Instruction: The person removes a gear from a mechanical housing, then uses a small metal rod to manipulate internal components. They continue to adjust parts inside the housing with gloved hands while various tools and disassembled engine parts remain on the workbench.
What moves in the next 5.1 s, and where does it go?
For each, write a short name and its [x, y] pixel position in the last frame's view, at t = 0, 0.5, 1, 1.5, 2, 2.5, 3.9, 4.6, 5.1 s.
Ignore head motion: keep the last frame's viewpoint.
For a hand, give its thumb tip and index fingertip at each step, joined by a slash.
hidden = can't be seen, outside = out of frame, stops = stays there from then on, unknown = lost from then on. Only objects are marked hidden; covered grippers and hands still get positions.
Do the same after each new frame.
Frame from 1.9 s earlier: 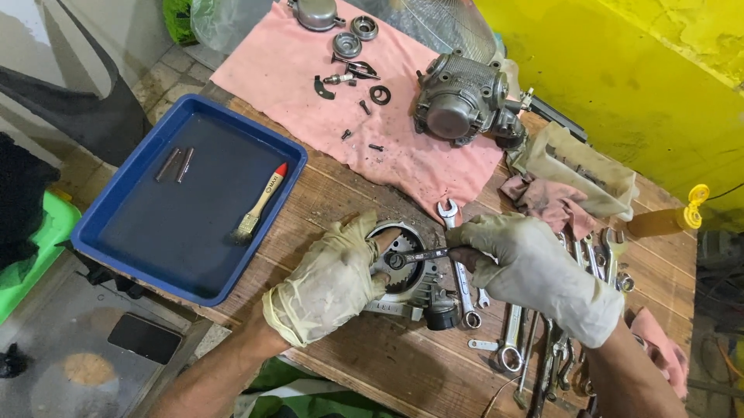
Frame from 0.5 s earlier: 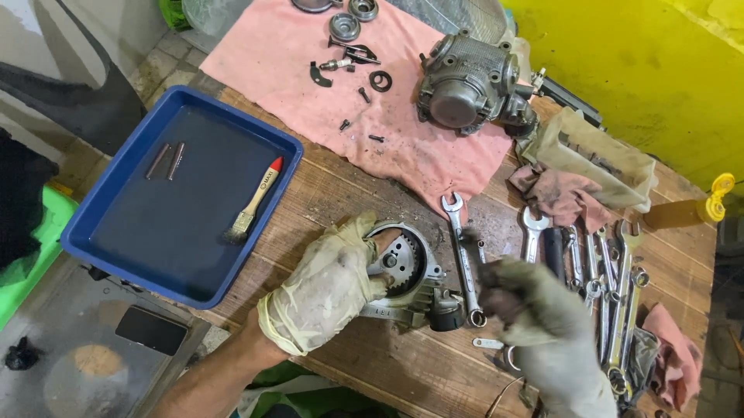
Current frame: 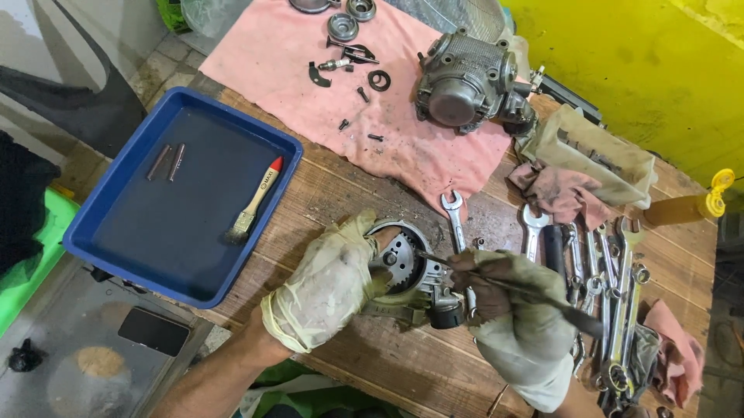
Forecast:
finned open cylinder head housing: [405, 282] [403, 281] [403, 282] [402, 283] [402, 285] [402, 284] [400, 285] [389, 270] [394, 273]
dark ring wrench: [506, 287] [487, 286] [493, 297] [490, 289] [442, 271] [438, 257] [429, 290] [428, 284] [429, 281]
left hand: [351, 254]/[369, 216] [356, 262]/[372, 215] [347, 246]/[371, 216] [367, 281]/[371, 226] [334, 245]/[351, 213] [369, 256]/[371, 217] [336, 248]/[367, 224] [377, 269]/[378, 198] [375, 267]/[393, 207]
right hand: [486, 288]/[486, 274] [473, 281]/[478, 271] [453, 303]/[478, 267] [489, 289]/[471, 261] [448, 288]/[440, 263] [446, 273]/[433, 245] [437, 308]/[431, 286] [451, 316]/[438, 281] [445, 305]/[439, 276]

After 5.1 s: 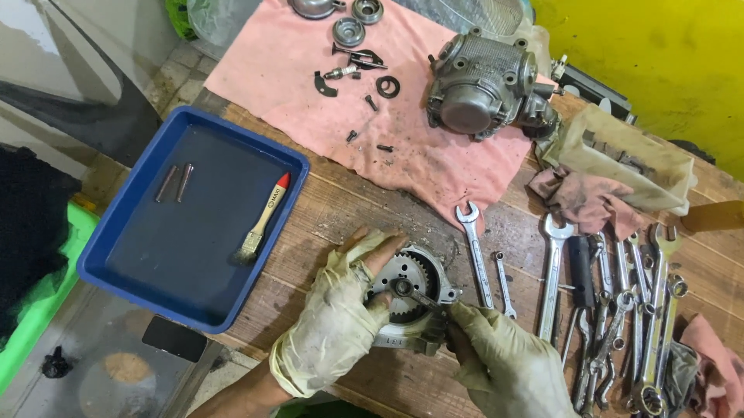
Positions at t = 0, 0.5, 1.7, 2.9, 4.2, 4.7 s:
finned open cylinder head housing: [405, 304] [403, 304] [407, 302] [403, 307] [390, 315] [386, 315]
dark ring wrench: [443, 310] [443, 302] [444, 298] [434, 265] [515, 289] [515, 289]
left hand: [385, 296]/[402, 234] [385, 294]/[405, 241] [387, 280]/[406, 240] [390, 270]/[405, 234] [391, 265]/[404, 234] [391, 263]/[403, 235]
right hand: [460, 336]/[453, 306] [468, 333]/[456, 296] [493, 341]/[450, 288] [470, 257]/[424, 254] [400, 296]/[409, 268] [400, 298]/[401, 272]

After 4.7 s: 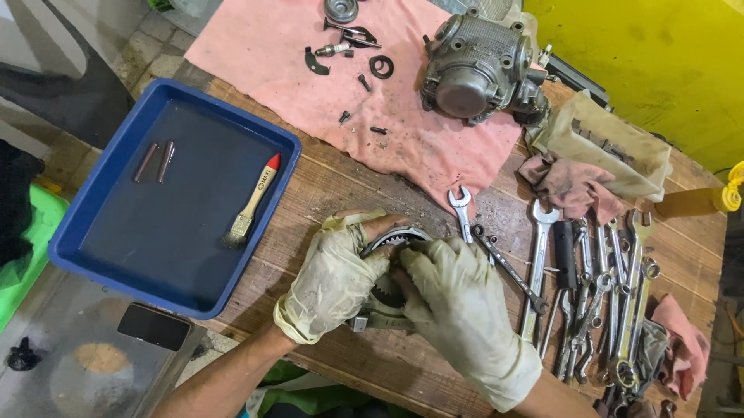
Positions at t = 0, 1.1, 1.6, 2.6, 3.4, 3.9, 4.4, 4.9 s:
right hand: [402, 280]/[403, 255] [403, 289]/[401, 262] [401, 284]/[405, 256] [405, 283]/[403, 259] [395, 285]/[420, 255] [398, 286]/[405, 260] [398, 283]/[420, 254] [404, 287]/[404, 257]

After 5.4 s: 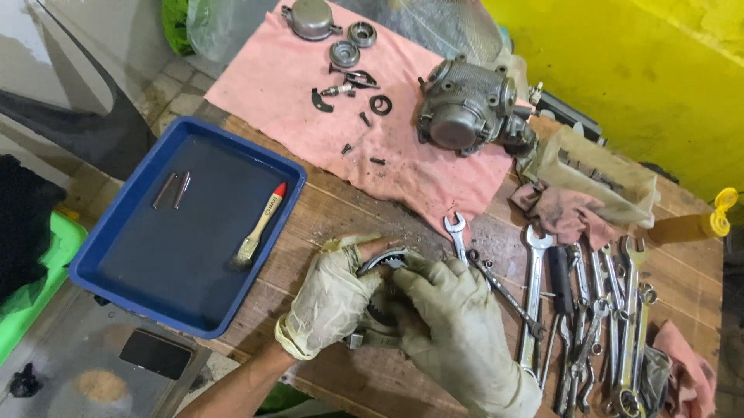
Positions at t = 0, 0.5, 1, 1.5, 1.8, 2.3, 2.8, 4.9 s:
toothed metal cam gear: [386, 282] [390, 283] [385, 286] [384, 288] [384, 288] [397, 286] [400, 287] [401, 293]
finned open cylinder head housing: [380, 311] [377, 314] [379, 316] [379, 317] [378, 316] [405, 305] [413, 305] [405, 313]
silver combination wrench: [458, 239] [458, 239] [458, 239] [458, 239] [458, 239] [458, 239] [458, 239] [544, 370]
short gear bolt: [394, 286] [394, 286] hidden hidden hidden hidden hidden [482, 244]
left hand: [387, 267]/[400, 238] [386, 267]/[397, 237] [387, 267]/[398, 239] [384, 270]/[398, 238] [387, 269]/[399, 239] [386, 267]/[396, 235] [392, 265]/[398, 230] [348, 261]/[377, 237]
right hand: [399, 309]/[399, 276] [384, 301]/[410, 277] [397, 303]/[409, 286] [398, 312]/[397, 273] [396, 306]/[398, 276] [465, 266]/[462, 255] [507, 259]/[508, 246] [477, 317]/[463, 312]

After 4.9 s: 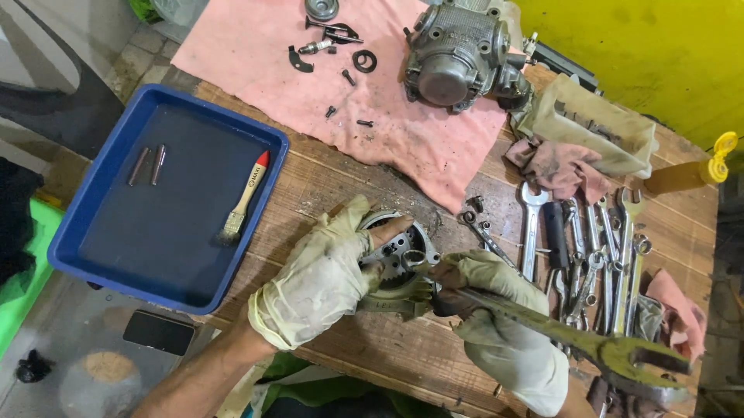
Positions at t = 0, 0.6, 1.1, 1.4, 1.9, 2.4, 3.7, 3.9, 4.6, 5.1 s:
toothed metal cam gear: [394, 257] [392, 254] [393, 253] [393, 252] [387, 252] [391, 251] [389, 265] [386, 238] [437, 193] [462, 184]
finned open cylinder head housing: [398, 275] [393, 273] [392, 272] [393, 271] [397, 273] [404, 271] [387, 263] stops
silver combination wrench: [541, 323] [510, 310] [496, 310] [532, 333] [576, 324] [500, 278] [469, 281] stops
left hand: [337, 228]/[366, 200] [340, 220]/[383, 208] [356, 243]/[380, 206] [379, 267]/[392, 209] [377, 269]/[382, 211] [331, 208]/[364, 200] [389, 256]/[381, 253] [394, 230]/[389, 226] [438, 173]/[430, 166] [363, 168]/[369, 161]
right hand: [472, 276]/[458, 271] [450, 288]/[442, 296] [438, 286]/[439, 291] [458, 292]/[441, 296] [498, 308]/[485, 288] [509, 329]/[484, 307] [482, 309]/[485, 292] [478, 300]/[496, 266] [477, 212]/[481, 195] [494, 187]/[497, 176]

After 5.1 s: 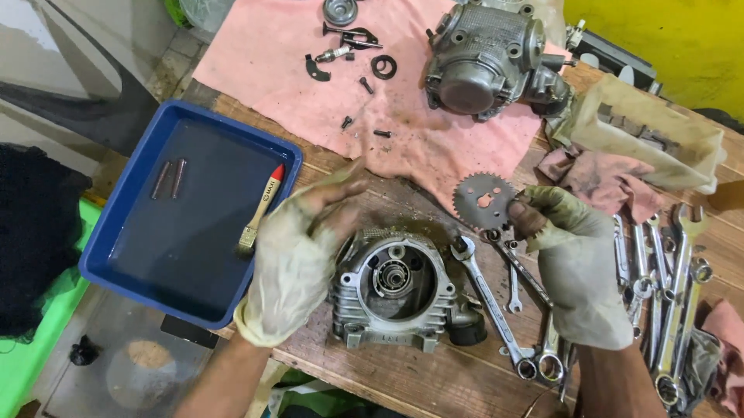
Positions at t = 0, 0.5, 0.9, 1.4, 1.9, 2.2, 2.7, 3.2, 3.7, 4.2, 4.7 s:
toothed metal cam gear: [484, 201] [456, 192] stops
curved dark retainer plate: [315, 71] [315, 71] [315, 71] [315, 71] [315, 71] [315, 71] [310, 80] [337, 131] [375, 202] [430, 306] [409, 265]
left hand: [357, 204]/[369, 190] [305, 274]/[314, 249] [313, 279]/[325, 263] [303, 271]/[317, 259] unknown
right hand: [516, 212]/[519, 200] [479, 187]/[478, 177] [470, 180]/[488, 175] [453, 181]/[446, 154] [369, 31]/[360, 24] [339, 51]/[328, 38] [347, 82]/[323, 78] [441, 251]/[451, 214] [454, 317]/[470, 302] [468, 344]/[476, 307] [425, 290]/[417, 267]

